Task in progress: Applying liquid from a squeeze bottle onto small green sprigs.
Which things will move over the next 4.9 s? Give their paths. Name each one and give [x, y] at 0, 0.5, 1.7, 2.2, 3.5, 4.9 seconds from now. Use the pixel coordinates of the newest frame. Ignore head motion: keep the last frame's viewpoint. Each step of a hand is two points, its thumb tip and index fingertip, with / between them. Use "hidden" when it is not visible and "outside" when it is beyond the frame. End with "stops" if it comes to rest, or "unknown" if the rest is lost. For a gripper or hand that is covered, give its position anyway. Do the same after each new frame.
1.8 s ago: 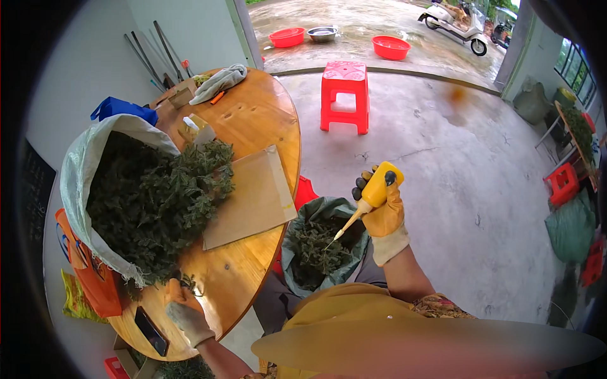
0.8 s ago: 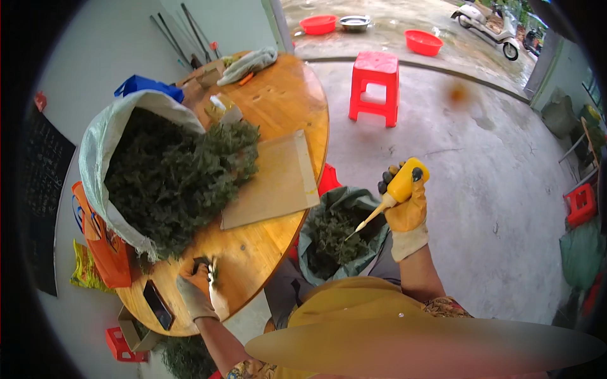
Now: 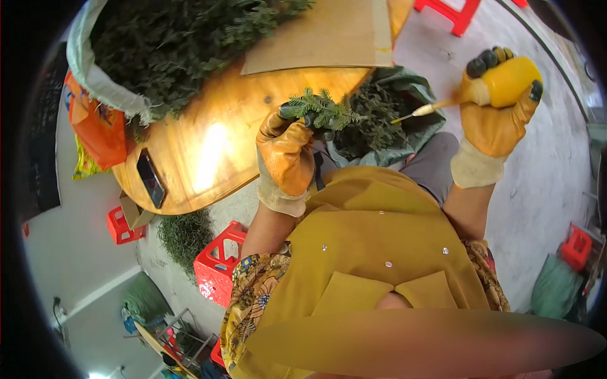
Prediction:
yellow squeeze bottle: [506, 82] [517, 79] [512, 83] [517, 92] [524, 106] [510, 103]
small green fir sprig: [322, 110] [371, 110] [370, 106] [366, 104] [380, 110] hidden
left hand: [301, 119]/[301, 108] [356, 121]/[359, 112] [354, 113]/[357, 107] [348, 112]/[347, 101] [362, 114]/[363, 102] [240, 35]/[243, 25]
right hand: [539, 93]/[508, 54] [547, 101]/[540, 56] [537, 110]/[533, 55] [544, 125]/[529, 62] [545, 115]/[543, 94] [529, 106]/[515, 81]

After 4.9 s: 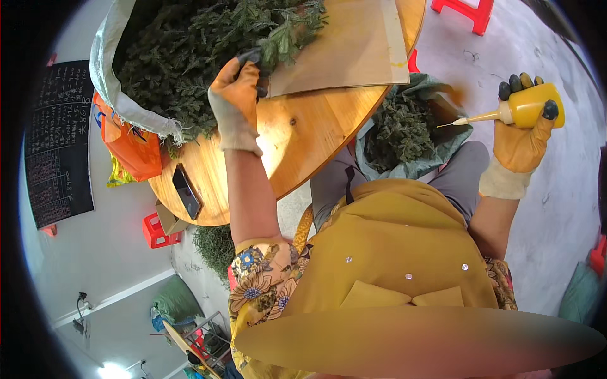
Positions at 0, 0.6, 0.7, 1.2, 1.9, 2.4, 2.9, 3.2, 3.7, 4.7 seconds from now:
yellow squeeze bottle: [531, 106] [513, 55] [501, 39] outside [416, 1] outside outside outside [506, 18] [504, 36]
small green fir sprig: [278, 43] [338, 67] [336, 66] [351, 73] [350, 70] [348, 70] [348, 68] [347, 69] [376, 88] hidden
left hand: [250, 62]/[251, 52] [306, 79]/[311, 72] [307, 78]/[311, 69] [315, 88]/[322, 80] [321, 85]/[326, 78] [319, 83]/[323, 78] [322, 85]/[326, 82] [321, 85]/[325, 80] [341, 103]/[347, 92] [292, 64]/[296, 48]
right hand: [550, 108]/[534, 80] [543, 56]/[510, 25] [529, 34]/[495, 9] outside outside outside outside outside [499, 16]/outside [520, 28]/[505, 17]

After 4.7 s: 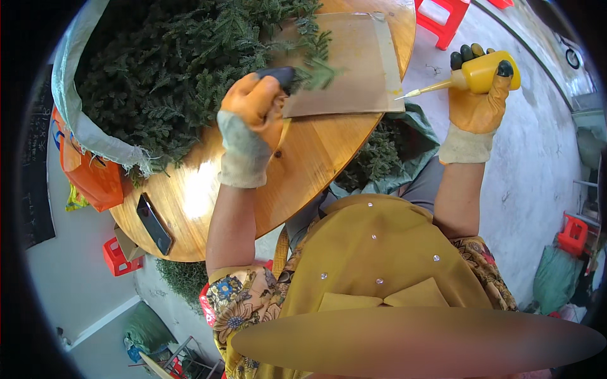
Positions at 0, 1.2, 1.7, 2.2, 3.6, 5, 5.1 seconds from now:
yellow squeeze bottle: [487, 73] [413, 25] [424, 26] [439, 32] [497, 84] [507, 78] [496, 64]
small green fir sprig: [315, 75] [333, 83] [329, 82] [330, 82] hidden hidden hidden
small green fir sprig: [316, 44] [316, 44] [316, 44] [316, 44] [318, 48] [323, 87] [324, 87]
left hand: [273, 91]/[281, 74] [301, 100]/[297, 94] [298, 101]/[296, 95] [297, 101]/[296, 92] [289, 47]/[294, 35] [295, 99]/[293, 80] [296, 101]/[294, 81]
right hand: [505, 69]/[489, 53] [431, 13]/[414, 3] [467, 25]/[434, 6] [456, 23]/[435, 16] [515, 82]/[501, 68] [530, 77]/[511, 58] [522, 64]/[500, 45]

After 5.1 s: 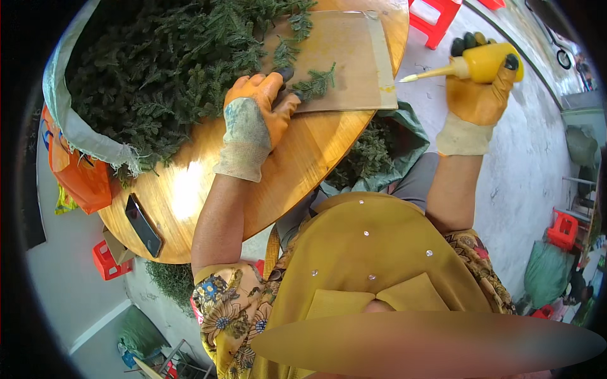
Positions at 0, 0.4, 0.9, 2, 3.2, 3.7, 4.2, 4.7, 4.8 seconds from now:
yellow squeeze bottle: [487, 63] [415, 27] [401, 25] [414, 21] [416, 15] [421, 13] [430, 13] [412, 8] [418, 10]
small green fir sprig: [315, 83] [318, 82] [321, 82] [326, 77] [332, 78] stops
left hand: [286, 98]/[284, 78] [290, 101]/[290, 86] [293, 103]/[294, 89] [294, 97]/[297, 85] [300, 97]/[299, 89] stops
right hand: [513, 63]/[493, 45] [436, 36]/[418, 18] [423, 24]/[403, 9] [461, 19]/outside [452, 10]/outside outside [456, 0]/outside outside outside

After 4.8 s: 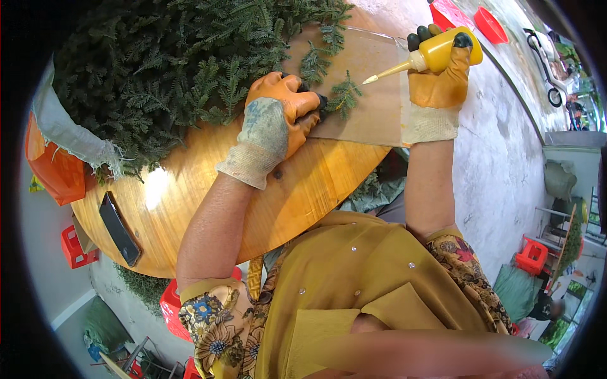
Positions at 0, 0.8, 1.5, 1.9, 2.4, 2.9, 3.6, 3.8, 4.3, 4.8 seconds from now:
yellow squeeze bottle: [445, 50] [449, 49] [454, 57] [438, 50] [459, 71] [499, 138] [499, 139] [493, 133] [499, 140] [491, 129]
small green fir sprig: [343, 97] [344, 96] [327, 109] [329, 110] [329, 110] [338, 114] [337, 136] [339, 139] hidden hidden
small green fir sprig: [314, 64] [314, 64] [314, 64] [314, 64] [314, 64] [314, 64] [314, 64] [314, 64] [314, 64] [299, 62]
left hand: [311, 117]/[311, 108] [316, 119]/[310, 111] [277, 116]/[291, 100] [289, 117]/[290, 108] [289, 120]/[293, 108] [341, 140]/[359, 137] [293, 108]/[315, 78] [309, 124]/[328, 111] [354, 169]/[359, 156] [302, 77]/[275, 63]
right hand: [467, 42]/[440, 29] [472, 42]/[445, 30] [495, 62]/[457, 33] [480, 57]/[446, 29] [496, 68]/[464, 45] [533, 143]/[515, 114] [522, 159]/[509, 132] [511, 140]/[507, 121] [523, 161]/[512, 131] [509, 128]/[496, 114]

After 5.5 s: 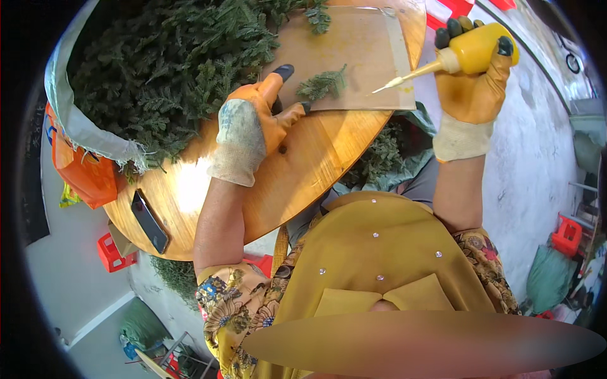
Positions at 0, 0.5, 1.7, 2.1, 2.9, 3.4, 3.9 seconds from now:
yellow squeeze bottle: [478, 49] [431, 25] [433, 26] [448, 29] [493, 68] [516, 96] [513, 101]
small green fir sprig: [322, 85] [332, 87] [336, 85] [337, 83] [335, 84] hidden hidden
left hand: [294, 110]/[289, 77] [307, 104]/[301, 97] [307, 109]/[302, 103] [309, 108]/[303, 104] [317, 99]/[310, 76] [357, 163]/[353, 148] [251, 32]/[240, 29]
right hand: [507, 50]/[477, 25] [454, 30]/[437, 15] [473, 27]/[438, 4] [475, 17]/[445, 6] [512, 62]/[494, 49] [543, 111]/[526, 81] [531, 99]/[514, 83]

